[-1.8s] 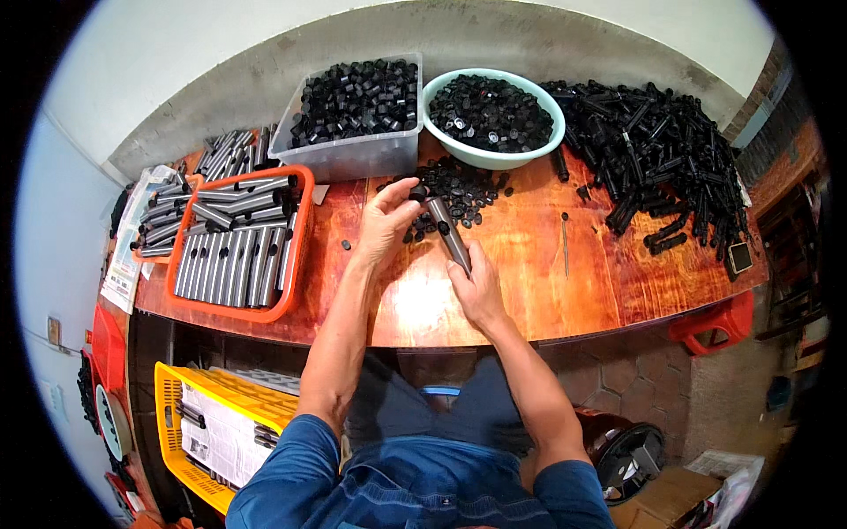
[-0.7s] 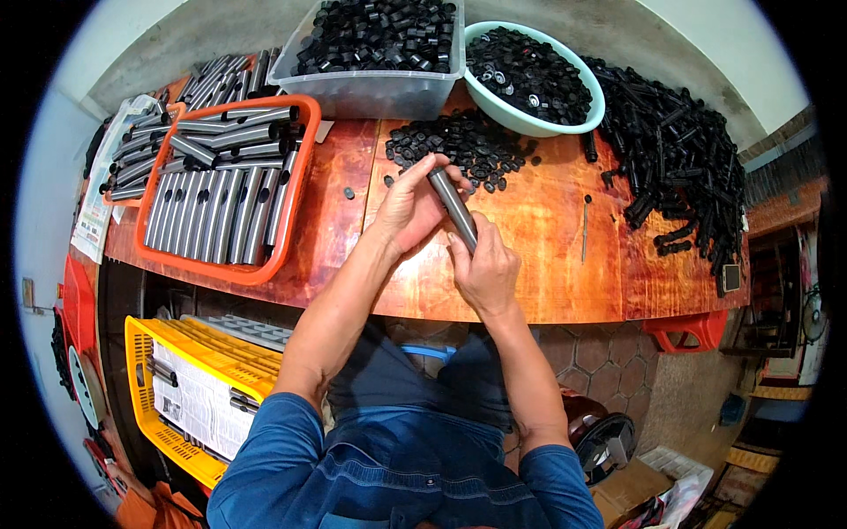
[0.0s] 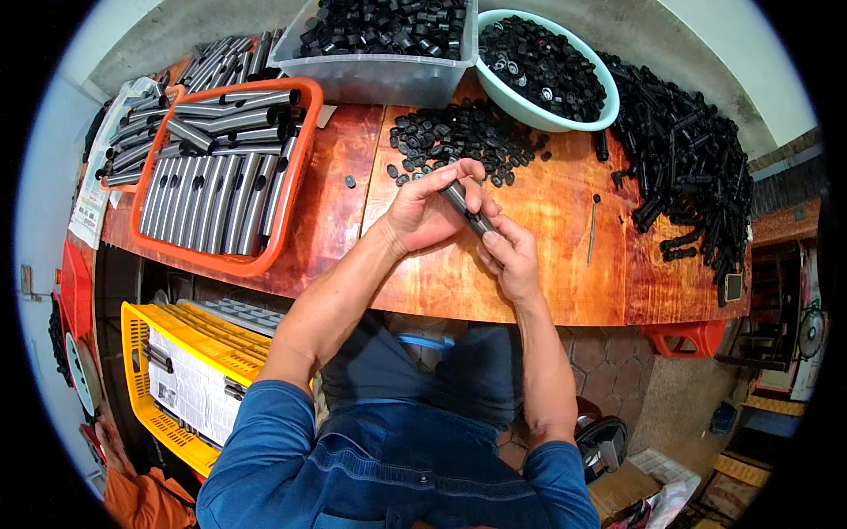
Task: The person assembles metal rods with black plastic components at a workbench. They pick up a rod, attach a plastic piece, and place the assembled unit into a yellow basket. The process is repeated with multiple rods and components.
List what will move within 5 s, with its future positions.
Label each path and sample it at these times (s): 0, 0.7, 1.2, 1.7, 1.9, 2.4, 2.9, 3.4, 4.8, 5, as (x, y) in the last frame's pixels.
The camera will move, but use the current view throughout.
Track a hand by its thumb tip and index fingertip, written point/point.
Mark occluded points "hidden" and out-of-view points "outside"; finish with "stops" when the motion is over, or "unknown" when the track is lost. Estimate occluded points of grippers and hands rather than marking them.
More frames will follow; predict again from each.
steel tube with side hole: (468, 212) (469, 196) (445, 179) (451, 186) (452, 186) (460, 192) (470, 199) (469, 204) (463, 207) (462, 209)
small black oval button: hidden hidden hidden hidden hidden (518, 181) (490, 181) (481, 186) (498, 174) (498, 175)
left hand: (449, 165)/(479, 170) (451, 149)/(480, 155) (432, 139)/(459, 141) (445, 146)/(466, 148) (445, 146)/(465, 148) (457, 156)/(479, 154) (469, 166)/(484, 161) (471, 169)/(485, 166) (473, 168)/(492, 178) (474, 170)/(490, 180)
right hand: (484, 233)/(475, 225) (479, 208)/(468, 203) (515, 182)/(520, 172) (520, 179)/(520, 175) (528, 177)/(531, 173) (516, 184)/(525, 177) (492, 192)/(503, 175) (484, 194)/(489, 178) (498, 184)/(510, 166) (494, 186)/(506, 168)

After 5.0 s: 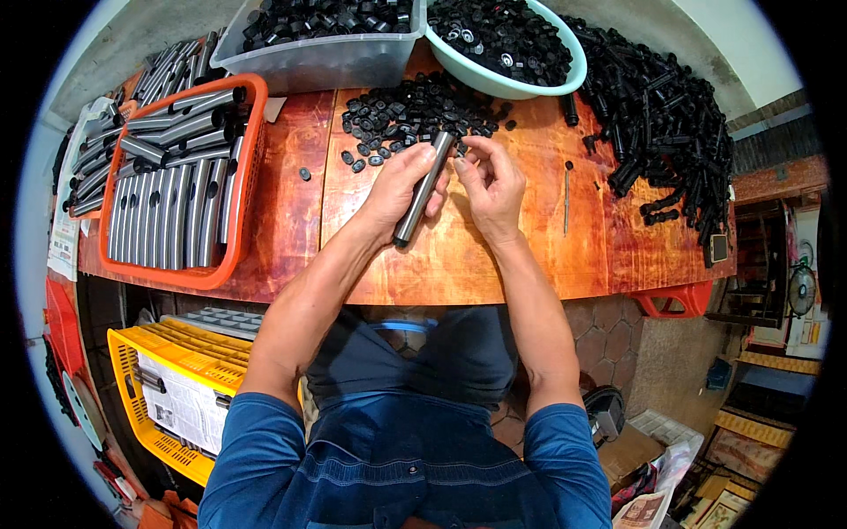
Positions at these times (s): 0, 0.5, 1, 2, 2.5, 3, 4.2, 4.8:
steel tube with side hole: (423, 189) (446, 180) (443, 201) (433, 213) (438, 227) (459, 208) (251, 404) (250, 407)
left hand: (432, 147)/(451, 156) (460, 193)/(459, 157) (453, 221)/(464, 191) (449, 230)/(441, 212) (445, 240)/(448, 211) (454, 233)/(446, 207) (249, 405)/(231, 402) (249, 409)/(232, 409)
right hand: (456, 161)/(467, 142) (470, 163)/(467, 151) (477, 206)/(473, 191) (456, 160)/(459, 163) (461, 169)/(463, 170) (509, 151)/(499, 166) (487, 145)/(487, 163) (486, 147)/(484, 153)

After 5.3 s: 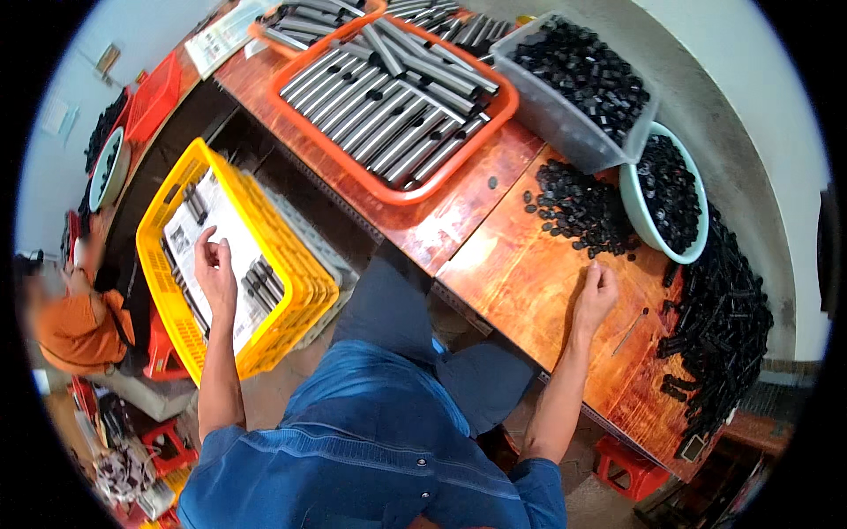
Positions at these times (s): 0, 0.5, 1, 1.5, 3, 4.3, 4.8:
steel tube with side hole: (384, 49) (384, 49) (382, 52) (381, 49) (589, 272) (569, 240) (567, 240)
long black plastic insert: hidden hidden hidden hidden hidden (670, 357) (650, 322)
left hand: (224, 241)/(217, 228) (377, 47)/(375, 37) (357, 45)/(363, 35) (345, 51)/(365, 44) (588, 252)/(595, 236) (580, 214)/(596, 226) (585, 227)/(591, 230)
right hand: (596, 263)/(588, 274) (593, 260)/(586, 272) (592, 262)/(585, 271) (589, 258)/(583, 267) (611, 272)/(605, 257) (661, 361)/(665, 368) (635, 345)/(645, 333)

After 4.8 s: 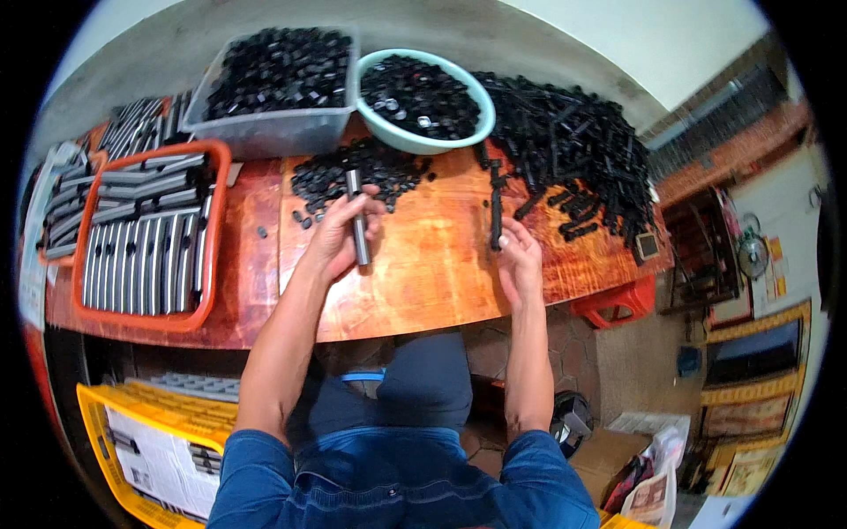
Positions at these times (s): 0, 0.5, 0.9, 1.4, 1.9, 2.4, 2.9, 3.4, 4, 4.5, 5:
steel tube with side hole: (359, 218) (338, 205) (342, 209) (342, 209) (337, 196) (320, 193) (320, 193) (323, 198) (331, 199) (415, 171) (440, 193)
long black plastic insert: (496, 208) (384, 216) (377, 220) (377, 230) (390, 248) (372, 260) (374, 263) (366, 264) (370, 263) (409, 246) (394, 263)
left hand: (362, 195)/(373, 190) (340, 177)/(349, 175) (345, 181)/(358, 176) (347, 182)/(358, 176) (315, 174)/(340, 165) (294, 172)/(318, 160) (293, 171)/(319, 157) (295, 175)/(320, 170) (306, 175)/(331, 170) (419, 249)/(426, 212) (411, 242)/(424, 241)
right hand: (501, 236)/(502, 219) (406, 248)/(409, 229) (395, 255)/(397, 235) (395, 249)/(381, 240) (396, 270)/(398, 256) (382, 280)/(384, 267) (379, 279)/(381, 268) (372, 281)/(376, 267) (371, 275)/(376, 266) (397, 258)/(401, 248) (453, 187)/(443, 184)

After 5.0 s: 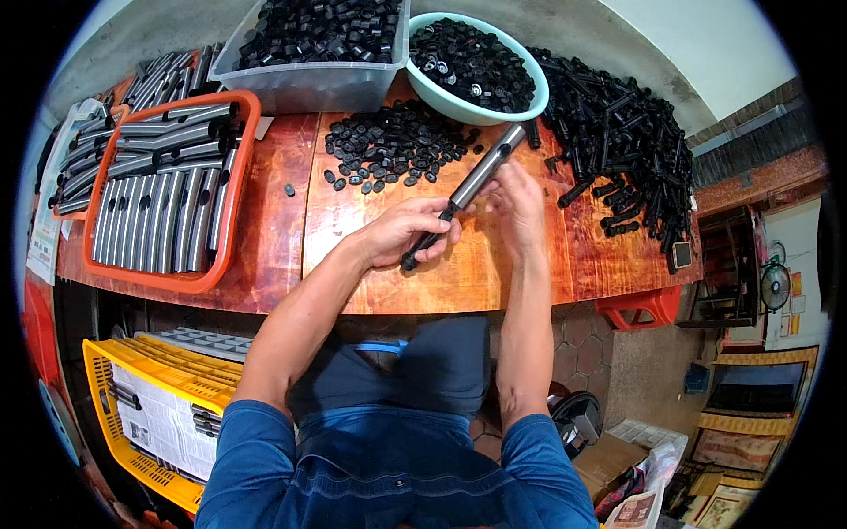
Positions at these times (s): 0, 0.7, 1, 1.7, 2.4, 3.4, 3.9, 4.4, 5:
steel tube with side hole: (487, 167) (488, 172) (487, 173) (487, 172) (489, 173) (452, 140) (368, 181) (368, 176) (409, 188)
long black plastic insert: (430, 237) (427, 240) (425, 241) (425, 241) (427, 239) (428, 227) (408, 248) (404, 254) (429, 243)
left hand: (452, 217)/(464, 217) (457, 212)/(460, 215) (455, 209)/(457, 209) (450, 207)/(456, 211) (452, 209)/(455, 208) (432, 179)/(448, 184) (331, 137)/(370, 146) (328, 138)/(368, 147) (390, 144)/(412, 155)
right hand: (503, 163)/(490, 158) (491, 170)/(479, 170) (490, 171)/(479, 168) (488, 169)/(476, 174) (489, 170)/(479, 172) (461, 198)/(465, 177) (425, 260)/(432, 233) (436, 262)/(446, 217) (475, 196)/(452, 180)

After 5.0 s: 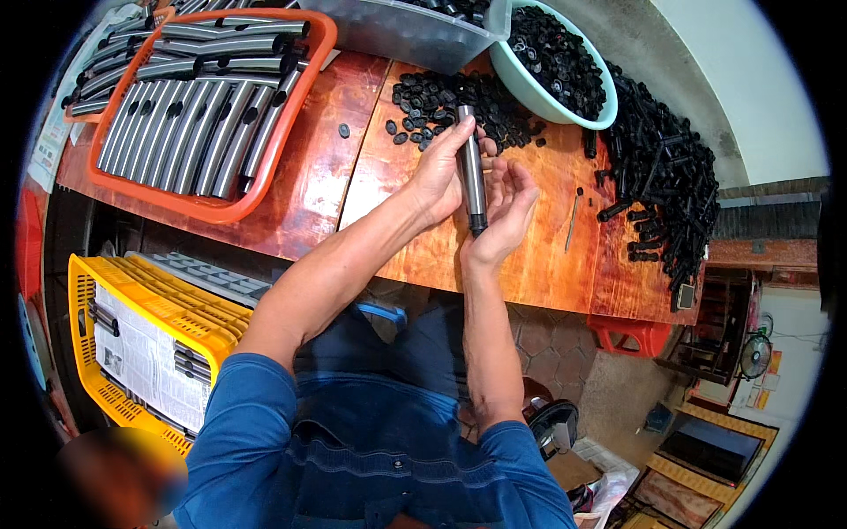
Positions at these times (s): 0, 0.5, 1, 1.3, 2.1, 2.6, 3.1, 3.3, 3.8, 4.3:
steel tube with side hole: (471, 161) (466, 155) (459, 148) (456, 154) (444, 144) (431, 140) (432, 142) (432, 143) (452, 156) (459, 168)
long black plastic insert: (478, 222) (472, 216) (471, 209) (463, 216) (462, 204) (456, 193) (457, 196) (458, 197) (461, 217) (466, 224)
left hand: (465, 112)/(483, 130) (467, 117)/(473, 123) (455, 109)/(464, 119) (458, 110)/(467, 124) (425, 96)/(445, 112) (414, 93)/(429, 108) unknown
right hand: (538, 188)/(514, 165) (527, 177)/(496, 161) (519, 180)/(493, 172) (521, 169)/(493, 162) (488, 174)/(470, 176) (451, 198)/(461, 189) (451, 202)/(464, 192) (449, 202)/(463, 192) (518, 167)/(484, 160) (538, 178)/(499, 165)

